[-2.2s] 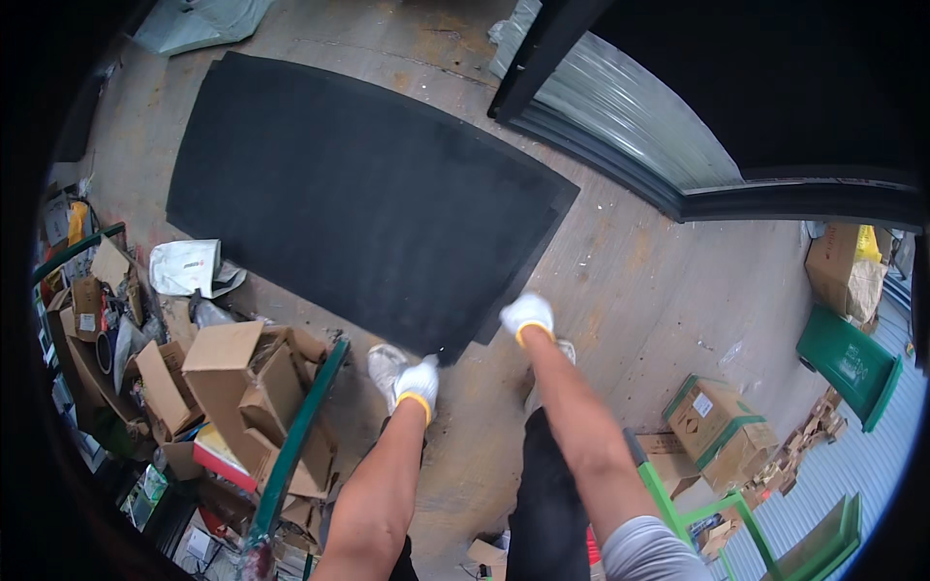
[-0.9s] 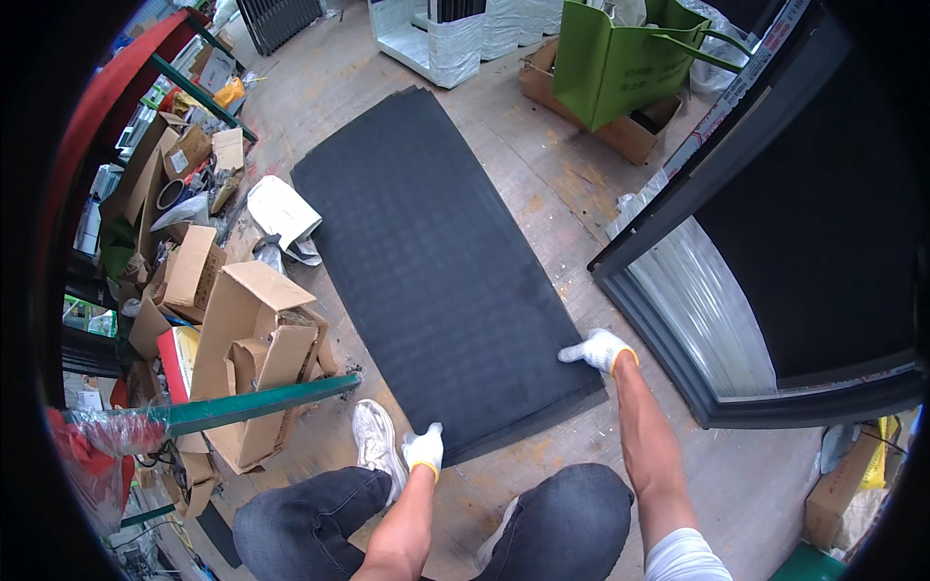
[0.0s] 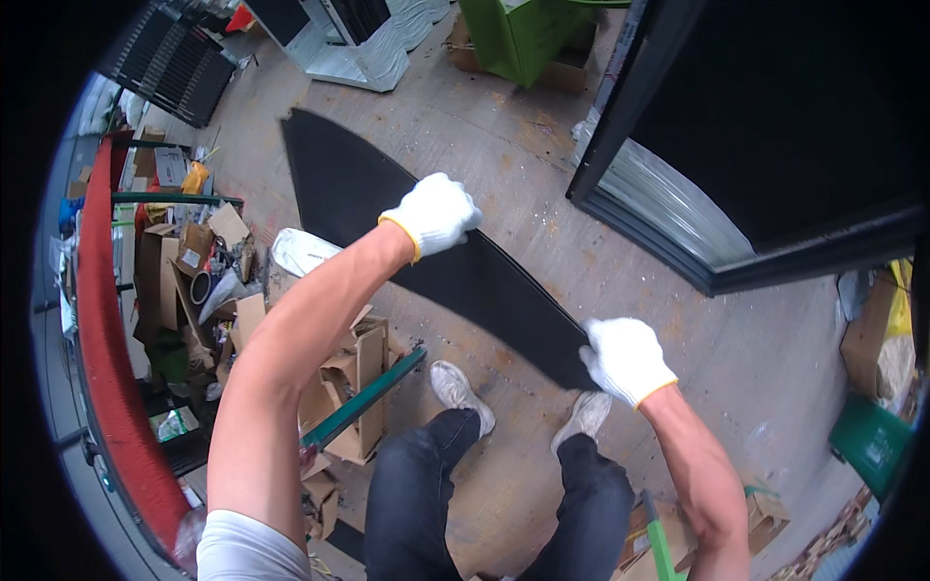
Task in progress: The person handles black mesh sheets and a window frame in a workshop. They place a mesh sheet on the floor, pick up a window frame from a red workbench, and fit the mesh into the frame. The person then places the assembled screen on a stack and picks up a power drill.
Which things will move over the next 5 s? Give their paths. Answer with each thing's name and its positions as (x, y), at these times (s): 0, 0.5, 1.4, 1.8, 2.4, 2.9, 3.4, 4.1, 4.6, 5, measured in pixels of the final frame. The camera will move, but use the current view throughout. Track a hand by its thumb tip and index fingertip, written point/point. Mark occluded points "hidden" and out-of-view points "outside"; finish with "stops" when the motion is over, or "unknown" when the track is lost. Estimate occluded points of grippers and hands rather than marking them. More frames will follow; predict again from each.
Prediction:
stack of black mesh sheets: (436, 261) (500, 286) (524, 358) (533, 378) (484, 379) (476, 370) (475, 374) (483, 363) (502, 350) (540, 252)
left hand: (462, 234)/(464, 226) (573, 369)/(577, 363) (536, 413)/(537, 400) (497, 440)/(508, 406) (352, 285)/(310, 262) (352, 282)/(317, 271) (343, 291)/(318, 289) (337, 277)/(317, 282) (339, 240)/(316, 238) (213, 188)/(189, 200)
right hand: (589, 352)/(594, 341) (691, 443)/(681, 424) (686, 483)/(685, 465) (665, 510)/(671, 483) (667, 461)/(676, 475) (647, 452)/(652, 468) (658, 452)/(656, 466) (670, 425)/(669, 440) (703, 403)/(698, 397) (746, 514)/(756, 484)

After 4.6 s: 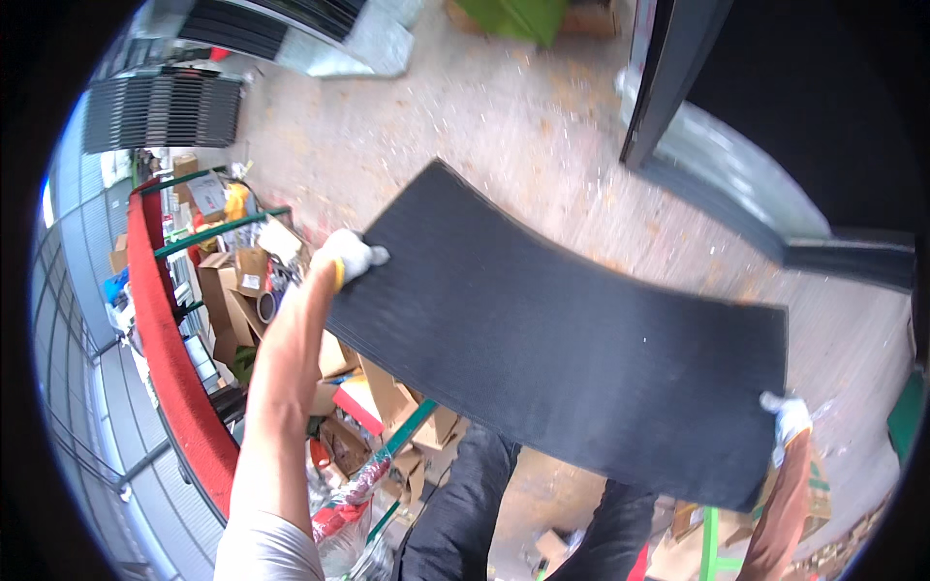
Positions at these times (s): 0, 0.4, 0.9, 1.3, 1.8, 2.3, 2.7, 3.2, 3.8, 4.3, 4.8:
stack of black mesh sheets: (559, 356) (553, 362) (77, 369) hidden hidden hidden hidden hidden hidden hidden hidden
left hand: (384, 257)/(362, 256) (230, 300)/(217, 302) unknown
right hand: (765, 399)/(763, 387) (768, 541)/(787, 510) unknown

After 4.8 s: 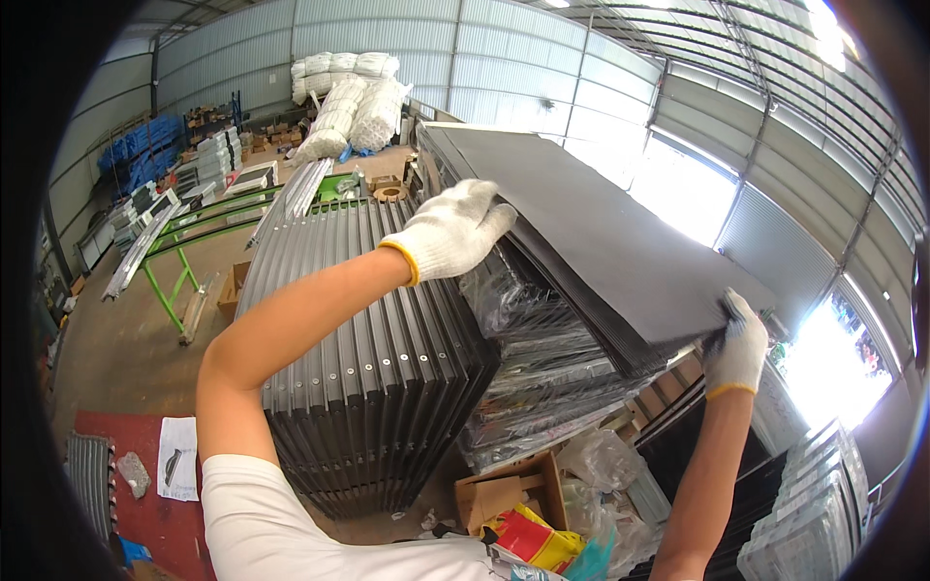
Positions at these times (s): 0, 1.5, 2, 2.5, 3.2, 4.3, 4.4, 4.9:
stack of black mesh sheets: (603, 240) (591, 204) hidden hidden hidden hidden hidden hidden
left hand: (507, 213)/(489, 196) (486, 155)/(488, 138) outside unknown
right hand: (727, 295)/(717, 290) (533, 574)/(532, 578) outside unknown

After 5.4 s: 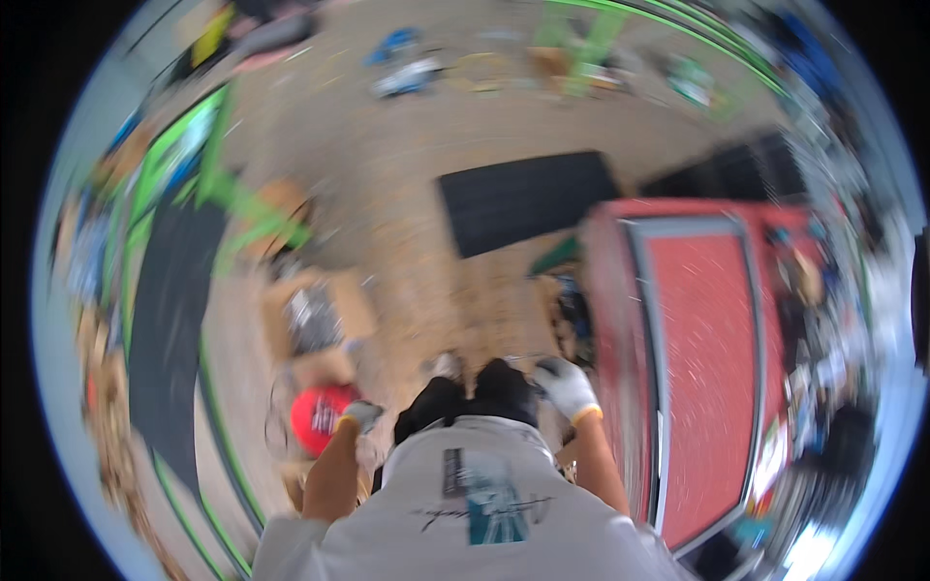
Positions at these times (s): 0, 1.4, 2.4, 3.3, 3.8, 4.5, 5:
green tape measure: hidden hidden hidden hidden hidden (231, 64) (214, 72)
left hand: (380, 416)/(377, 420) (393, 236)/(387, 245) (364, 240)/(356, 253) (364, 114)/(363, 129) (325, 69)/(328, 82) (222, 64)/(229, 68) (202, 73)/(210, 74)
right hand: (533, 371)/(536, 369) (446, 365)/(452, 368) (468, 220)/(477, 224) (417, 47)/(421, 53) (428, 15)/(434, 24) (244, 45)/(239, 52) (213, 76)/(213, 82)

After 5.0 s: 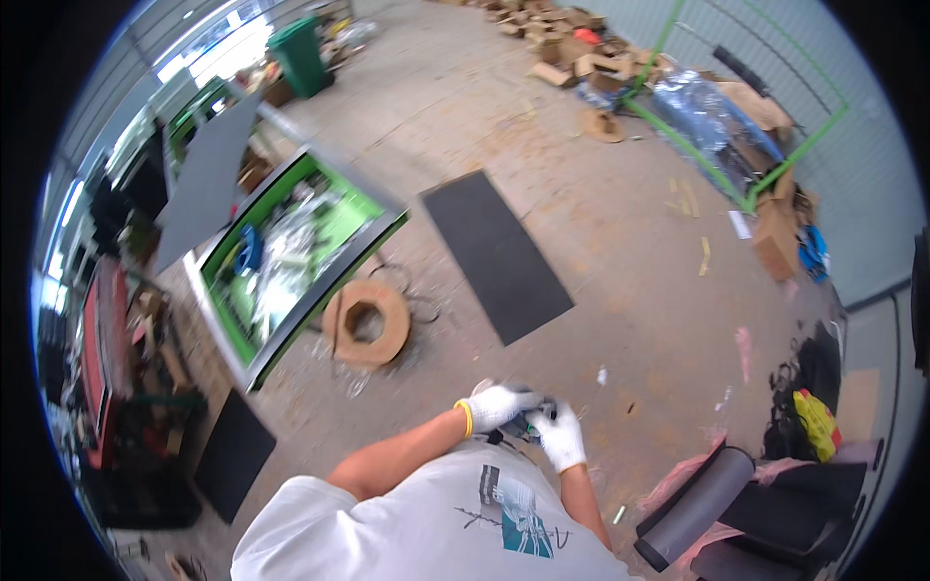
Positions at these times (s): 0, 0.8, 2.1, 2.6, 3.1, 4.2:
green tape measure: (533, 418) (631, 267) (504, 63) (432, 39) (398, 23) (368, 34)
left hand: (541, 401)/(537, 411) (632, 257)/(628, 263) (499, 62)/(491, 69) (424, 38)/(420, 45) (392, 24)/(398, 27) (365, 37)/(367, 41)
right hand: (531, 411)/(544, 402) (618, 275)/(625, 270) (505, 61)/(506, 63) (434, 35)/(428, 40) (395, 20)/(397, 23) (361, 67)/(363, 70)

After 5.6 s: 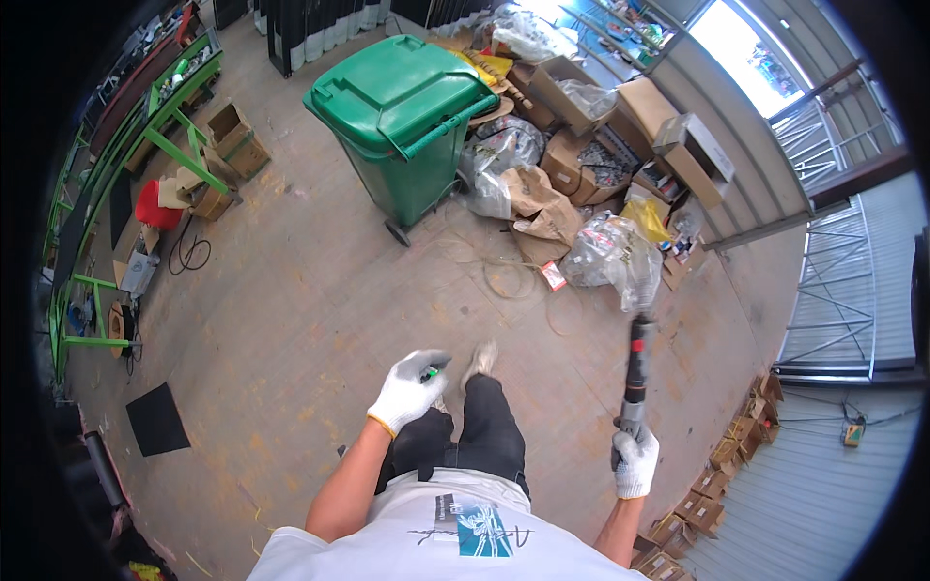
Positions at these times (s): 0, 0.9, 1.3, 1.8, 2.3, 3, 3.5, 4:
green tape measure: (430, 375) hidden hidden (252, 541) (237, 571) (187, 440) (216, 424) (217, 445)
black and silver power shears: (634, 389) (459, 575) (288, 580) (200, 538) (175, 455) (196, 370) stops
left hand: (444, 380)/(446, 357) (448, 547)/(433, 536) (350, 559)/(339, 547) (253, 543)/(249, 535) (230, 572)/(230, 567) (183, 442)/(184, 438) (210, 426)/(216, 426) (209, 443)/(216, 443)
right hand: (618, 434)/(615, 428) (508, 568)/(507, 557) outside/(260, 578) (233, 546)/(224, 529) (198, 460)/(202, 456) (211, 377)/(214, 363) (202, 387)/(205, 385) (194, 395)/(196, 395)

